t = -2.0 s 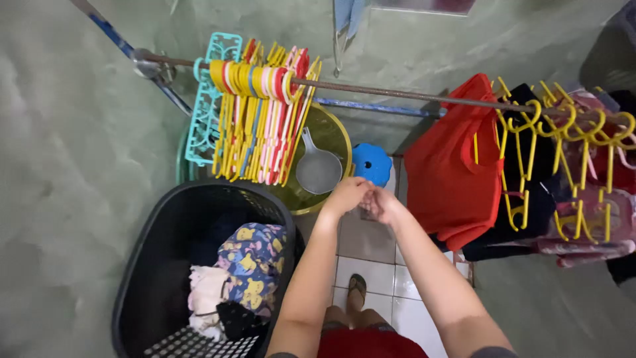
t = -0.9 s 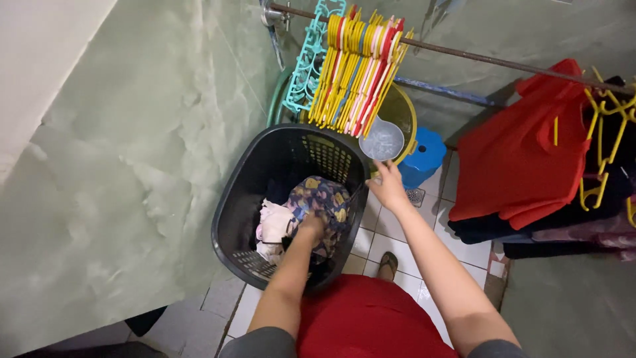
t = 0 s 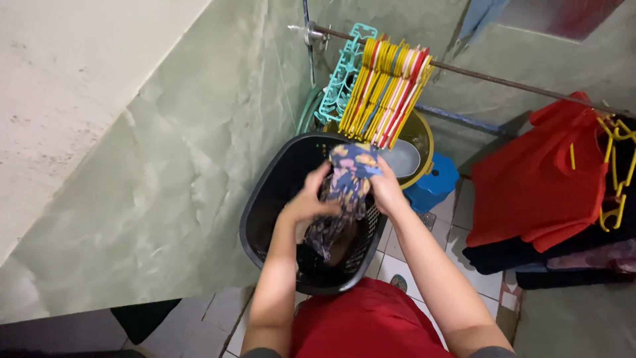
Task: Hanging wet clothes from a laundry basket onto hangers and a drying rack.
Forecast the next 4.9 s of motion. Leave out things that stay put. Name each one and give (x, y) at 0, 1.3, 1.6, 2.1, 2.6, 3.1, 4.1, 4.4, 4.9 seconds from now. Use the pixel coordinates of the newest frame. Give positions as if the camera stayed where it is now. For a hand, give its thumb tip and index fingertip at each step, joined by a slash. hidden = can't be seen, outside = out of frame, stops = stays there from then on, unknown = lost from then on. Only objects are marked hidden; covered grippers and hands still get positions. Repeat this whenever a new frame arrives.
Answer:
navy patterned pants: (346, 189) (539, 231) (583, 261) (629, 258) (620, 256) (591, 255) (543, 255) (525, 242) (531, 249)
left hand: (337, 205)/(325, 163) (465, 160)/(469, 160) (463, 250)/(466, 229) (524, 223)/(538, 205) (532, 193)/(558, 177) (514, 218)/(526, 223) (495, 223)/(508, 223) (503, 200)/(517, 208) (519, 231)/(533, 230)
right hand: (359, 165)/(356, 152) (552, 225)/(529, 208) (611, 236)/(574, 212) (552, 267)/(565, 232) (599, 259)/(604, 243) (581, 262)/(600, 252) (533, 261)/(541, 249) (500, 262)/(497, 256) (483, 254)/(482, 246)

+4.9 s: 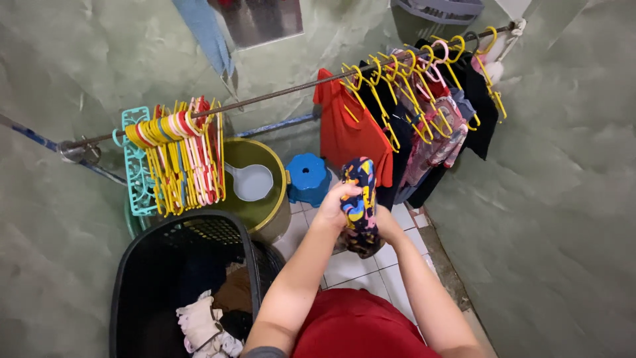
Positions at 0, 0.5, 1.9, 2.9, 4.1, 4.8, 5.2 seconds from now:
navy patterned pants: (360, 206) (364, 220) (376, 212) (376, 215) (358, 210) (354, 206) (360, 208)
left hand: (354, 190)/(364, 180) (347, 216)/(343, 190) (363, 200)/(358, 187) (385, 233)/(395, 215) (366, 194)/(364, 176) (340, 184)/(343, 166) (315, 197)/(320, 181)
right hand: (359, 214)/(357, 207) (379, 201)/(373, 192) (392, 200)/(384, 190) (378, 220)/(375, 205) (364, 219)/(359, 201) (362, 224)/(357, 209) (380, 207)/(369, 195)

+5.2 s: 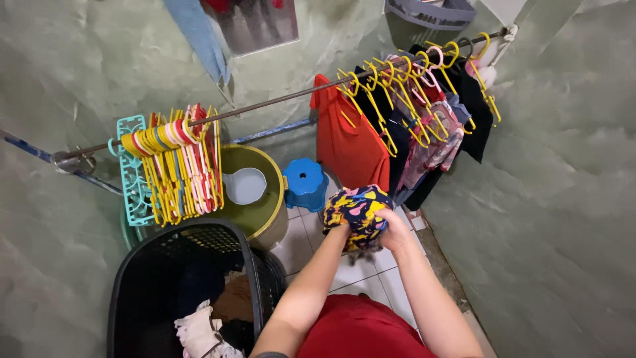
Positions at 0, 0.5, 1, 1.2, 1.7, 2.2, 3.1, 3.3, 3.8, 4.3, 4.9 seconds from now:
navy patterned pants: (356, 214) (352, 218) (348, 216) (351, 216) (380, 217) (384, 220) (381, 218) (377, 205) (384, 215) (371, 205) (378, 216)
left hand: (311, 204)/(316, 188) (307, 212)/(316, 198) (378, 206)/(386, 197) (379, 210)/(387, 203) (372, 216)/(371, 220) (315, 205)/(301, 192) (366, 174)/(370, 182) (371, 159)/(380, 165) (387, 218)/(380, 177) (338, 155)/(347, 162) (368, 214)/(364, 192)
right hand: (376, 213)/(365, 200) (357, 242)/(349, 219) (360, 246)/(350, 223) (359, 242)/(353, 226) (398, 194)/(393, 193) (400, 202)/(391, 194) (387, 224)/(390, 199) (381, 223)/(389, 204) (387, 197)/(390, 183) (423, 205)/(413, 200) (412, 202)/(387, 187)

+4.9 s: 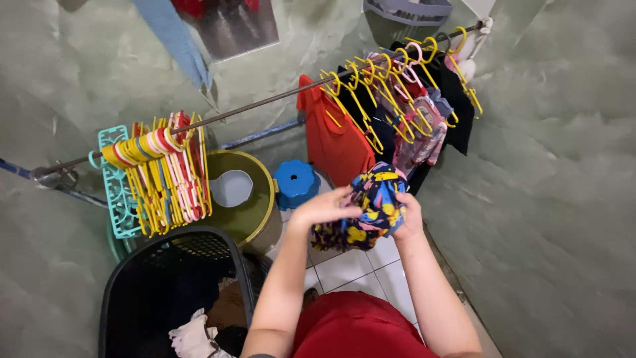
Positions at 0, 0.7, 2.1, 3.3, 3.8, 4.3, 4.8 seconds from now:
navy patterned pants: (368, 209) (398, 211) (373, 218) (388, 221) (389, 221) (360, 204) (358, 206)
left hand: (358, 208)/(353, 188) (394, 211)/(399, 203) (369, 206)/(366, 189) (407, 221)/(413, 223) (391, 211)/(399, 199) (373, 188)/(375, 184) (344, 196)/(338, 191)
right hand: (398, 194)/(374, 181) (436, 194)/(412, 178) (385, 219)/(383, 190) (394, 198)/(380, 182) (402, 193)/(392, 176) (354, 228)/(356, 209) (377, 195)/(364, 186)

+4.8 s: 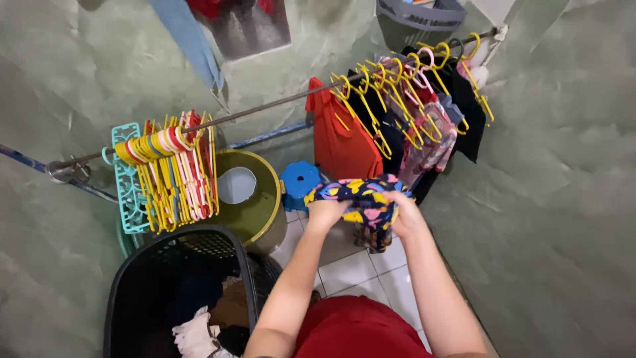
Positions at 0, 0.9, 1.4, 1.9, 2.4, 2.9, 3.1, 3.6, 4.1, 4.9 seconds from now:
navy patterned pants: (364, 205) (372, 220) (371, 209) (352, 203) (366, 197) (374, 190) (359, 192) (353, 194) (352, 210) (284, 211)
left hand: (350, 195)/(345, 190) (393, 213)/(398, 207) (349, 207)/(355, 199) (298, 181)/(286, 167) (362, 167)/(366, 163) (377, 146)/(384, 144) (345, 146)/(348, 140) (286, 150)/(291, 148) (347, 191)/(350, 180) (225, 187)/(203, 171)
right hand: (383, 194)/(371, 185) (374, 217)/(366, 198) (392, 200)/(388, 183) (394, 183)/(389, 179) (375, 183)/(366, 183) (370, 214)/(374, 203) (378, 210)/(372, 204) (420, 187)/(415, 181) (357, 184)/(357, 174) (289, 181)/(289, 174)

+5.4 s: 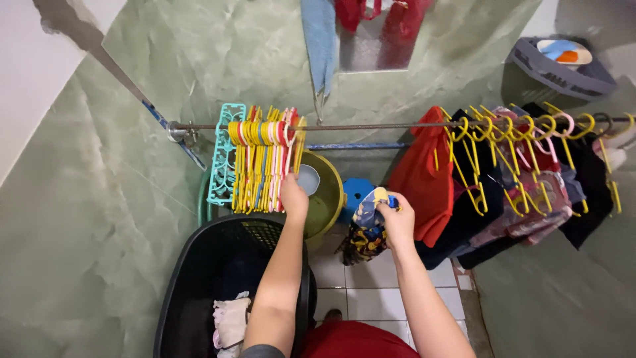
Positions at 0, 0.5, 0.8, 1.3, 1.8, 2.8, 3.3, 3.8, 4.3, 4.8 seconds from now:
navy patterned pants: (367, 227) (413, 248) (432, 260) (450, 280) (462, 283) (462, 282) (459, 259) (472, 273) (465, 262) (475, 268)
yellow plastic hanger: (298, 159) (331, 171) (367, 197) (377, 210) (469, 214) (519, 239) (508, 236) (523, 254) (517, 259) (530, 266)
left hand: (298, 187)/(295, 174) (322, 188)/(322, 182) (364, 208)/(367, 200) (422, 226)/(420, 220) (460, 264)/(469, 255) (405, 248)/(417, 247) (395, 183)/(405, 179) (489, 253)/(512, 218) (443, 220)/(466, 213) (463, 242)/(476, 231)
right hand: (379, 203)/(381, 195) (431, 215)/(435, 204) (462, 228)/(473, 200) (480, 251)/(482, 223) (493, 247)/(505, 233) (533, 264)/(542, 251) (542, 264)/(544, 243) (526, 261)/(527, 242) (580, 287)/(567, 273) (608, 303)/(609, 264)

